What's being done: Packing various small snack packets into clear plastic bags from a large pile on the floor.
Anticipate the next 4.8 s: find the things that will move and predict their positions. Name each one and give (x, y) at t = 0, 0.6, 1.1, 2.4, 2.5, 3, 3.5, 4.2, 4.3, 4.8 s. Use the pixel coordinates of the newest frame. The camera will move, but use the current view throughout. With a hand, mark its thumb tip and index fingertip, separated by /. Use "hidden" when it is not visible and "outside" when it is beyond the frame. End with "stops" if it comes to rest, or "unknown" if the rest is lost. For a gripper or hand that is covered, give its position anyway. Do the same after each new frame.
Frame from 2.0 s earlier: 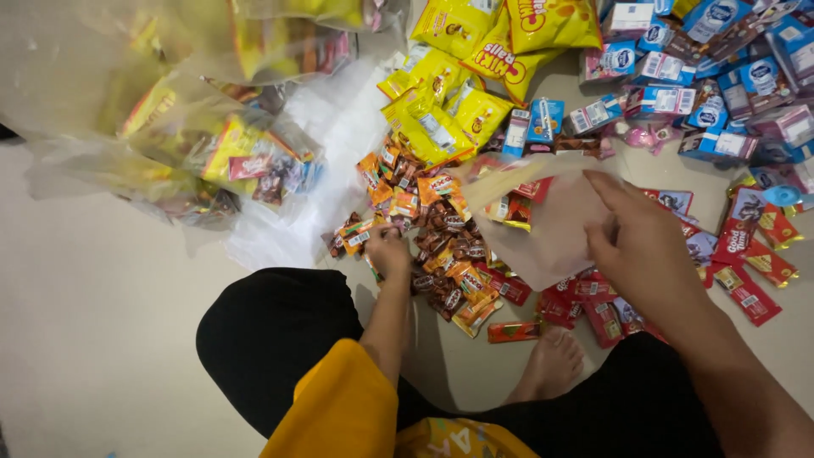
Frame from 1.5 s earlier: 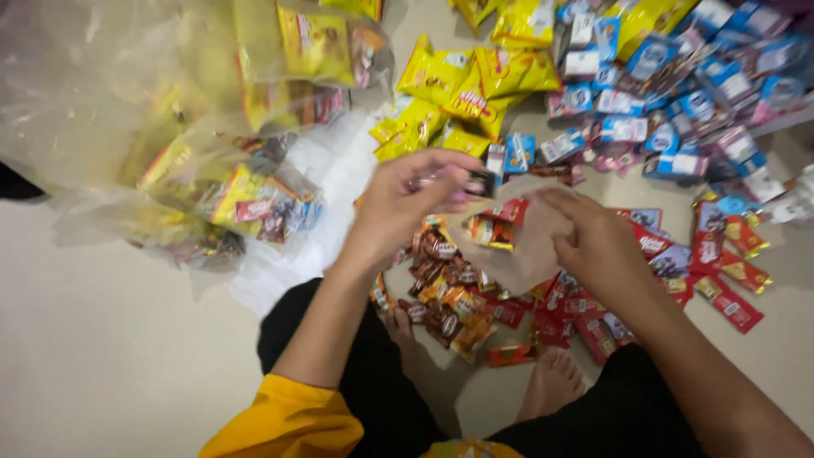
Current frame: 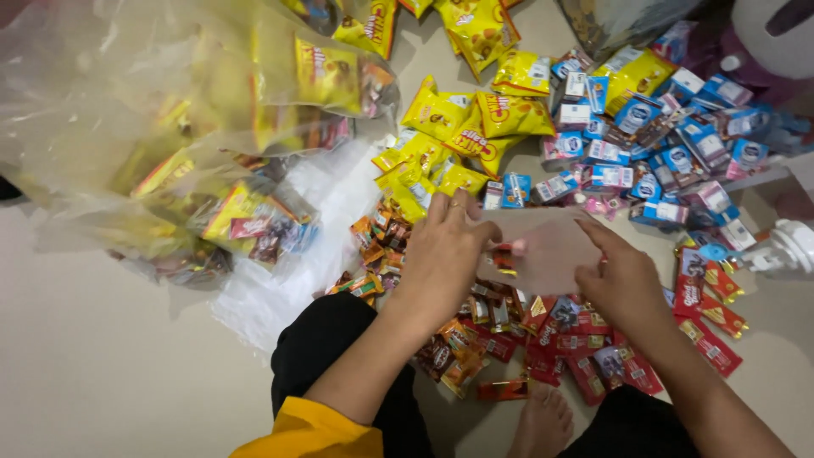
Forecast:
clear plastic bag with snacks: (534, 251) (531, 222) (515, 252) (499, 253) (507, 262) (527, 255) (519, 233) (460, 181) (421, 167) (250, 139)
yellow Chiki Balls packet: (412, 191) (412, 191) (412, 191) (465, 129) (541, 193) (526, 232) (518, 220) (447, 207) (409, 193) (270, 148)
left hand: (489, 255)/(500, 240) (466, 193)/(470, 196) (436, 247)/(447, 249) (446, 157)/(425, 107) (498, 224)/(489, 169) (500, 258)/(509, 222) (500, 234)/(465, 205) (421, 122)/(444, 153) (370, 97)/(399, 119) (144, 135)/(153, 133)
right hand: (582, 271)/(574, 221) (614, 223)/(596, 211) (564, 272)/(548, 237) (547, 264)/(543, 236) (549, 263)/(556, 244) (564, 270)/(560, 214) (586, 264)/(574, 207) (624, 235)/(664, 182) (616, 239)/(651, 190) (702, 268)/(738, 220)

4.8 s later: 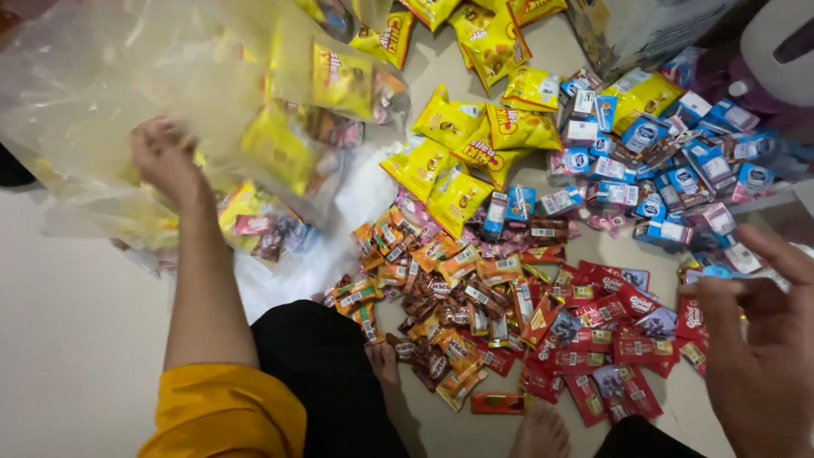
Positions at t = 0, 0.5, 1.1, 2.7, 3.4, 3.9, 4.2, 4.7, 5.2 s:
clear plastic bag with snacks: (261, 140) (256, 171) (395, 191) stops
yellow Chiki Balls packet: (280, 149) (331, 171) (392, 198) stops
clear plastic bag: hidden hidden hidden (376, 210) (543, 329) (525, 360) (504, 368) (545, 344) (545, 334)
left hand: (159, 129)/(168, 128) (297, 157)/(309, 134) (367, 243)/(371, 231) (389, 231)/(380, 246) (506, 314)/(486, 338) (543, 350)/(510, 335) (530, 325)/(499, 330) (502, 334)/(527, 332) (482, 239)/(467, 179)

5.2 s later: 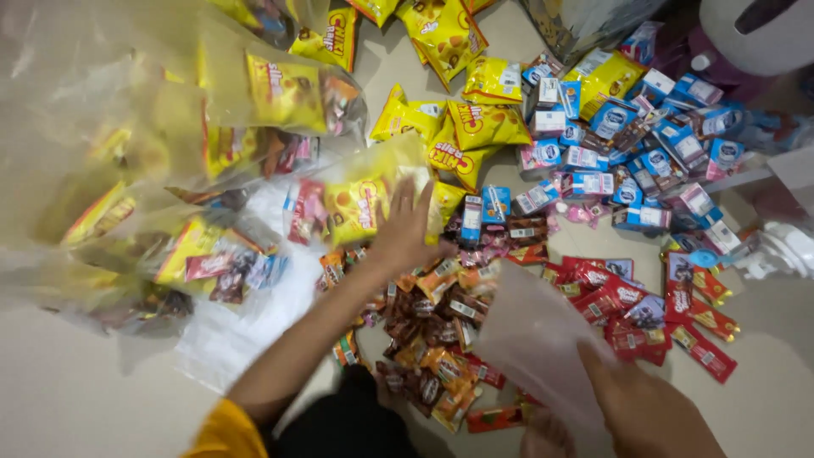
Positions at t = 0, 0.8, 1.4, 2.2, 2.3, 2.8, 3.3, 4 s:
clear plastic bag with snacks: (359, 201) (236, 220) (187, 217) (225, 218) stops
yellow Chiki Balls packet: (356, 210) (247, 226) (211, 219) (228, 222) stops
clear plastic bag: (541, 343) (555, 343) (537, 342) (500, 285) (501, 293) (491, 281) (512, 279) (506, 266)
small blue milk carton: (538, 197) (538, 197) (538, 197) (538, 197) (538, 197) (538, 197) (528, 198) (512, 271)
left hand: (464, 248)/(441, 183) (128, 203)/(147, 191) (106, 251)/(63, 234) (458, 298)/(464, 293) (466, 307)/(471, 300) (459, 299)/(483, 275) (485, 281)/(497, 263) (472, 289)/(491, 253)
right hand: (606, 424)/(581, 342) (572, 427)/(583, 357) (596, 412)/(576, 351) (530, 340)/(503, 313) (516, 342)/(502, 327) (519, 292)/(500, 273) (539, 194)/(532, 188) (513, 289)/(516, 263)

